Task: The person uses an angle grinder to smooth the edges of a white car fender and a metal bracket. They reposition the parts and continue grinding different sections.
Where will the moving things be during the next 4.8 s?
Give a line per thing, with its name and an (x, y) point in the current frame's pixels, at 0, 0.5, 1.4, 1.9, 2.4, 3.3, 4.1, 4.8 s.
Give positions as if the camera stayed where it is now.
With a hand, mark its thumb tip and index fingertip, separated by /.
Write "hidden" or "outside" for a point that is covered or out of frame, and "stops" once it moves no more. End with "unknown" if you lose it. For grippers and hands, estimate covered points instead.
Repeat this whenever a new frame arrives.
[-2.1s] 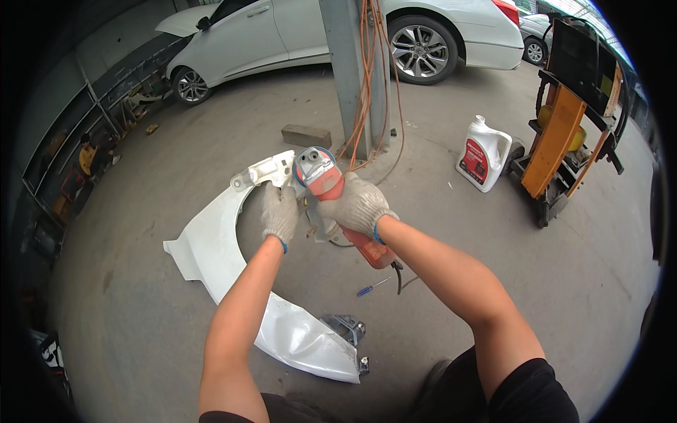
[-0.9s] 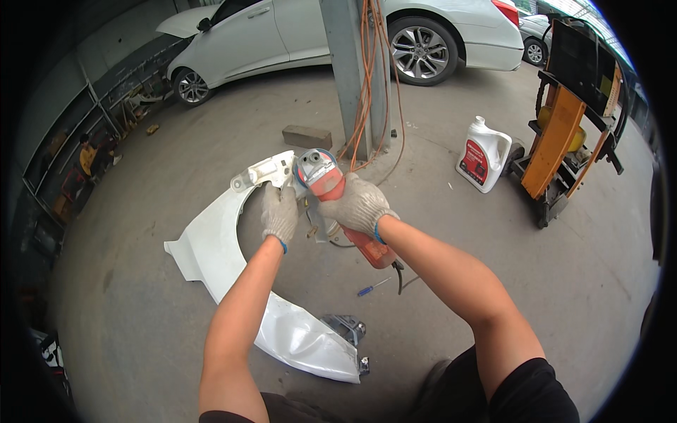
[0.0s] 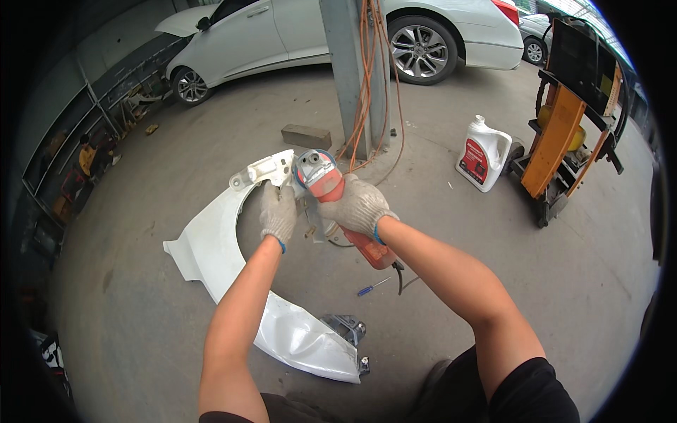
red angle grinder: (344, 208) (344, 209) (344, 209) (341, 210) (372, 171) (507, 247) (511, 279) (482, 257)
white and gray metal bracket: (295, 190) (294, 191) (295, 191) (291, 193) (298, 192) (394, 260) (375, 280) (375, 280)
white car fender: (216, 257) (216, 257) (216, 257) (216, 257) (216, 257) (216, 257) (228, 260) (188, 320)
left hand: (286, 187)/(284, 188) (287, 186)/(282, 185) (287, 185)/(282, 184) (285, 187)/(281, 186) (276, 184)/(278, 180) (376, 243)/(376, 249) (304, 317)/(291, 315) outside
right hand: (325, 209)/(347, 191) (324, 209)/(346, 192) (325, 210)/(346, 192) (326, 211)/(346, 192) (351, 167)/(371, 161) (502, 241)/(501, 233) (506, 279)/(509, 271) (478, 261)/(479, 250)

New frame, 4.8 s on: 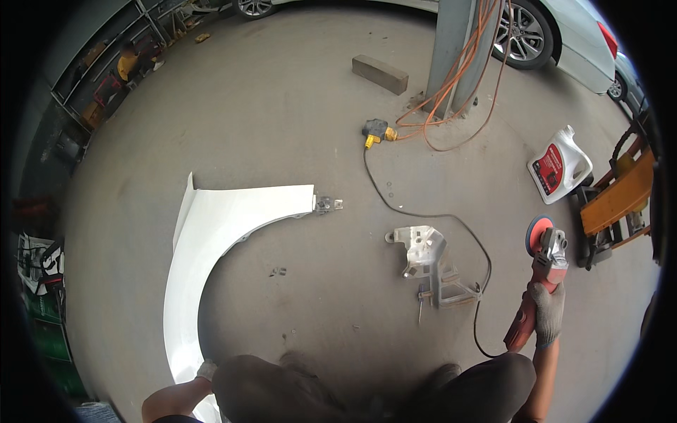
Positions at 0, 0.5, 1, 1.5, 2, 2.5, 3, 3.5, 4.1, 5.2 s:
red angle grinder: (540, 282) (426, 274) (458, 276) (383, 288) (375, 291) stops
white car fender: (199, 245) (201, 294) (208, 284) (195, 303) stops
left hand: (226, 378)/(220, 378) (248, 396)/(245, 395) (259, 395)/(259, 392) (377, 342)/(370, 330) (392, 313)/(384, 302) (392, 317)/(383, 306) (395, 318)/(381, 304) (392, 318)/(378, 305) stops
right hand: (536, 286)/(539, 273) (415, 282)/(419, 266) (443, 277)/(445, 262) (368, 288)/(379, 279) (363, 294)/(382, 281) (362, 298)/(374, 286) stops

